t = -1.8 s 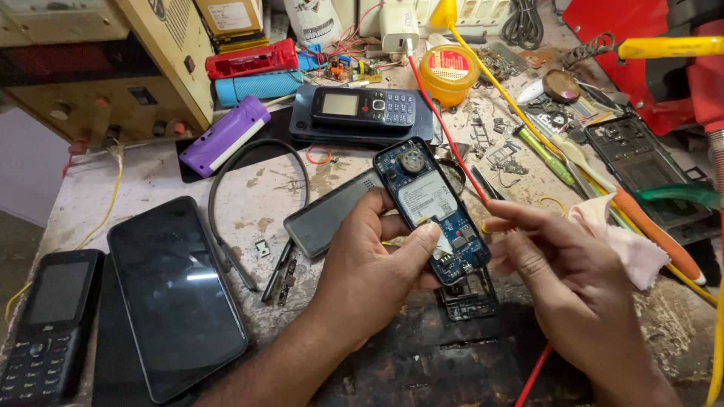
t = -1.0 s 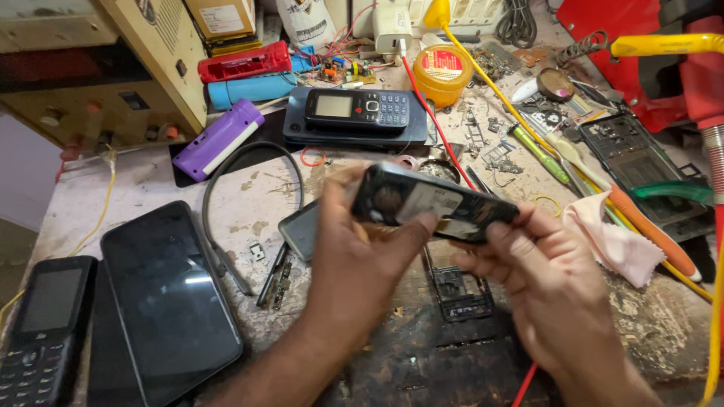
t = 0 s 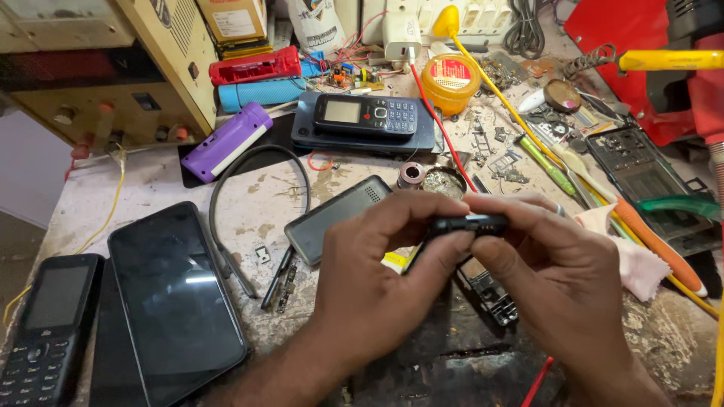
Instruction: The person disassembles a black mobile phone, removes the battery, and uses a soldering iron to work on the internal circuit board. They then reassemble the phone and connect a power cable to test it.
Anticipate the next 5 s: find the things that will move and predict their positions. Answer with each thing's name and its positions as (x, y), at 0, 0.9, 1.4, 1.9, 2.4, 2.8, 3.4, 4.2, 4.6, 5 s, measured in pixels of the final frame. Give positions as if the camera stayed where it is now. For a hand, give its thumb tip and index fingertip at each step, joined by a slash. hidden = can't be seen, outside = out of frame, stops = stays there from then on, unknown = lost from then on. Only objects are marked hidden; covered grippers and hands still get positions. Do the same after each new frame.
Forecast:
black keypad phone with exposed circuit board: (466, 227) (475, 249) (450, 210) (438, 209) (445, 183) (441, 198) (445, 202) (453, 196) (451, 195) (419, 169)
left hand: (463, 236)/(458, 210) (471, 267)/(458, 246) (452, 228)/(433, 166) (435, 229)/(419, 192) (425, 204)/(423, 170) (415, 200)/(417, 181) (404, 196)/(419, 177) (388, 188)/(405, 151) (407, 203)/(400, 152) (369, 177)/(361, 137)
right hand: (476, 247)/(475, 200) (491, 248)/(496, 220) (488, 194)/(483, 165) (471, 189)/(466, 166) (507, 168)/(497, 151) (468, 197)/(473, 163) (478, 209)/(478, 168) (490, 203)/(493, 162) (502, 195)/(496, 166) (484, 284)/(518, 241)

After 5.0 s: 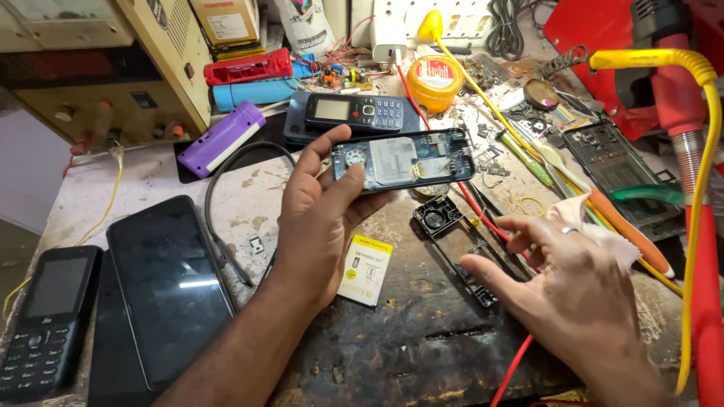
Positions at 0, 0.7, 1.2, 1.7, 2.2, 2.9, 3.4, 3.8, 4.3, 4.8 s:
black keypad phone with exposed circuit board: (403, 159) (414, 168) (442, 221) (435, 221) (441, 225) (442, 229) (437, 231) (430, 227) (429, 224) (431, 218)
black plastic phone inner frame: (458, 249) (548, 197) (540, 185) (430, 220) (435, 223) (437, 227) (435, 229) (427, 225) (424, 223) (429, 217)
left hand: (357, 167)/(350, 131) (347, 159)/(361, 127) (374, 179)/(405, 162) (344, 169)/(409, 163) (362, 175)/(409, 162) (374, 180)/(414, 163) (400, 200)/(414, 176) (397, 188)/(408, 185) (395, 185)/(408, 193) (394, 185)/(409, 180)
right hand: (467, 268)/(499, 227) (543, 234)/(562, 181) (593, 193)/(560, 171) (432, 261)/(477, 177) (434, 271)/(482, 183) (435, 268)/(472, 184) (436, 269)/(467, 182) (481, 244)/(502, 182) (485, 214)/(462, 216) (467, 250)/(461, 216)

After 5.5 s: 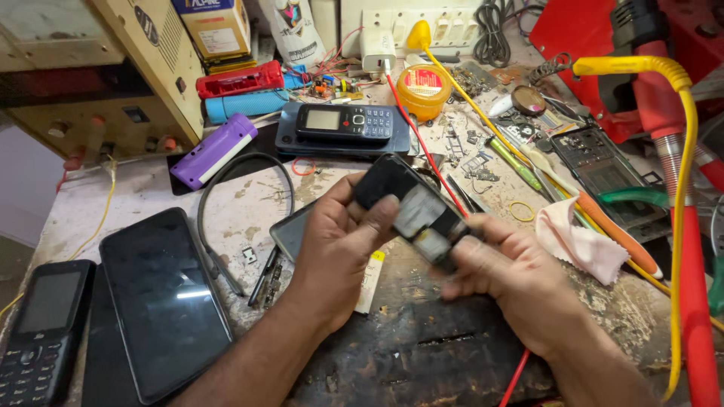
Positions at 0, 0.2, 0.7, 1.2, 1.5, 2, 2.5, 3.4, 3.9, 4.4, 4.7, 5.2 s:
black keypad phone with exposed circuit board: (415, 213) (416, 217) (426, 205) (429, 250) (458, 288) (451, 288) (451, 288) (451, 288) (451, 288) (451, 288) (451, 288) (465, 285)
green precision screwdriver: (516, 165) (516, 165) (516, 165) (509, 156) (515, 143) (475, 178) (490, 180) (470, 173) (516, 176) (540, 162) (515, 128) (553, 118)
dark grey phone back cover: (290, 232) (290, 232) (290, 232) (290, 232) (290, 232) (290, 232) (332, 176) (315, 184) (321, 191) stops
round metal tin of screws: (428, 179) (428, 179) (428, 179) (428, 179) (428, 179) (428, 179) (428, 179) (443, 210) (432, 236) stops
left hand: (395, 196)/(397, 180) (396, 200)/(395, 180) (426, 230)/(436, 215) (437, 264)/(421, 215) (443, 303)/(463, 261) (437, 274)/(429, 249) (352, 207)/(317, 181) (378, 215)/(363, 201) (398, 266)/(360, 224) (390, 237)/(366, 192) (443, 259)/(412, 209) (459, 342)/(442, 256)
right hand: (465, 244)/(444, 237) (453, 254)/(434, 252) (448, 263)/(443, 238) (523, 170)/(524, 153) (524, 154)/(524, 132) (459, 202)/(464, 187) (468, 199)/(476, 187) (449, 222)/(436, 167) (496, 201)/(505, 204) (523, 187)/(530, 177) (499, 142)/(501, 131) (529, 130)/(535, 133)

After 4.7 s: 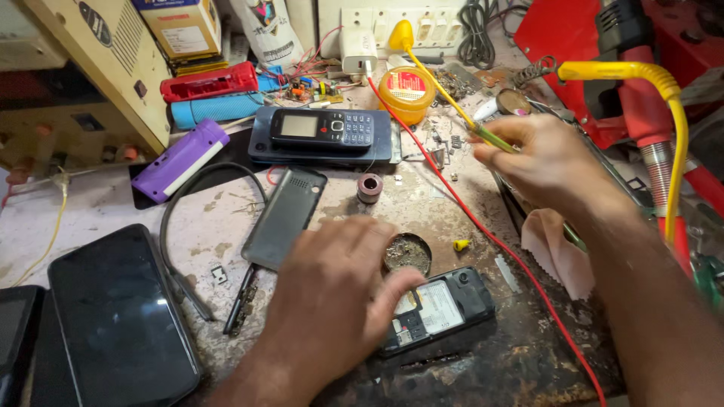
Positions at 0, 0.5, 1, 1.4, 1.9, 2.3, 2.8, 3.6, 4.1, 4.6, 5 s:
black keypad phone with exposed circuit board: (436, 310) (447, 308) (446, 307) (444, 311) (453, 321) (430, 321) (435, 334) (424, 321) (320, 182) (347, 194) (441, 304)
green precision screwdriver: (496, 140) (533, 129) (514, 154) (491, 155) (527, 130) (570, 223) (607, 197) (574, 220) (536, 210) (470, 228) (539, 207)
round metal tin of screws: (407, 254) (407, 254) (407, 254) (407, 254) (407, 254) (407, 254) (407, 254) (407, 254) (407, 254) (442, 232) (471, 238)
pink cleaning cloth: (557, 251) (557, 251) (557, 251) (557, 251) (557, 251) (557, 251) (597, 185) (600, 201) stops
left hand: (423, 283)/(390, 230) (441, 369)/(423, 277) (431, 366)/(427, 267) (427, 366)/(426, 268) (434, 372)/(435, 282) (410, 363)/(412, 296) (417, 378)/(416, 311) (412, 361)/(403, 294) (333, 214)/(277, 179) (355, 232)/(304, 184) (433, 345)/(417, 291)
right hand: (479, 153)/(482, 142) (509, 141)/(515, 143) (493, 177)/(500, 175) (485, 161)/(473, 153) (498, 139)/(492, 135) (530, 230)/(558, 213) (606, 203)/(608, 180) (557, 220)/(562, 206) (490, 218)/(514, 196) (434, 264)/(444, 211) (496, 223)/(500, 196)

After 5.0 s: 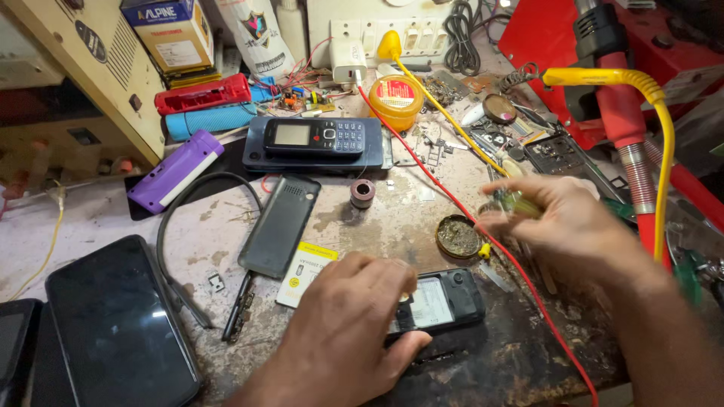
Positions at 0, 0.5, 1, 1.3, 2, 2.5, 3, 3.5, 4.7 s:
black keypad phone with exposed circuit board: (430, 303) (427, 291) (427, 291) (435, 288) (421, 297) (417, 293) (396, 281) (390, 288) (381, 301)
green precision screwdriver: (520, 205) (522, 125) (504, 131) (487, 119) (433, 209) (412, 197) (442, 184) (438, 203) (435, 215)
dark grey phone back cover: (279, 225) (299, 196) (267, 221) stops
left hand: (422, 344)/(405, 291) (325, 230)/(296, 201) (368, 245)/(332, 205) (421, 348)/(403, 274) (429, 351)/(408, 257) (434, 329)/(404, 251) (391, 254)/(390, 239) (398, 244)/(397, 217) (368, 226)/(402, 223)
right hand: (481, 222)/(485, 195) (510, 143)/(509, 132) (494, 144)/(498, 138) (484, 135)/(489, 139) (417, 225)/(413, 214) (412, 213)/(412, 202) (432, 203)/(421, 211) (423, 218)/(415, 217) (422, 239)/(413, 229)

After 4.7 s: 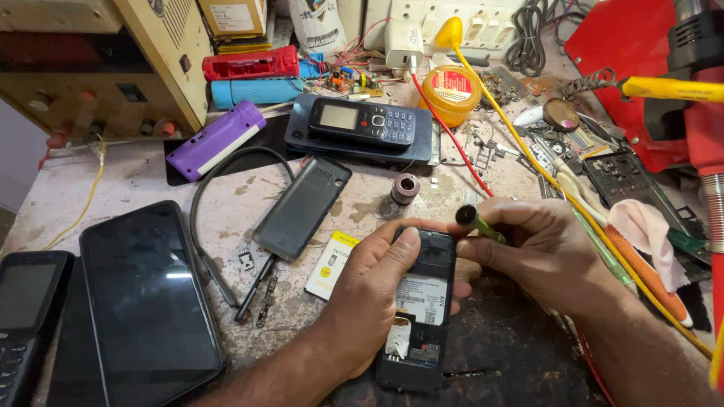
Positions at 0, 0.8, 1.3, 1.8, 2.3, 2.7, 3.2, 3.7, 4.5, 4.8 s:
black keypad phone with exposed circuit board: (417, 311) (421, 317) (422, 318) (423, 320) (423, 321) (426, 319) (422, 316) (423, 314) (424, 302) (433, 255)
green precision screwdriver: (483, 227) (560, 207) (529, 215) (508, 226) (508, 211) (509, 217) (498, 208) (495, 203) (586, 159) (615, 142)
left hand: (415, 229)/(451, 232) (436, 250)/(443, 237) (438, 253)/(443, 240) (438, 255)/(442, 241) (439, 255)/(440, 241) (443, 256)/(443, 241) (439, 253)/(441, 238) (438, 249)/(438, 237) (440, 262)/(425, 228) (447, 263)/(426, 203)
right hand: (465, 250)/(457, 238) (532, 220)/(632, 176) (509, 227)/(592, 177) (513, 238)/(576, 197) (500, 224)/(566, 179) (479, 235)/(557, 180) (476, 238)/(537, 180) (476, 232)/(538, 168) (548, 171)/(660, 109) (578, 158)/(673, 103)

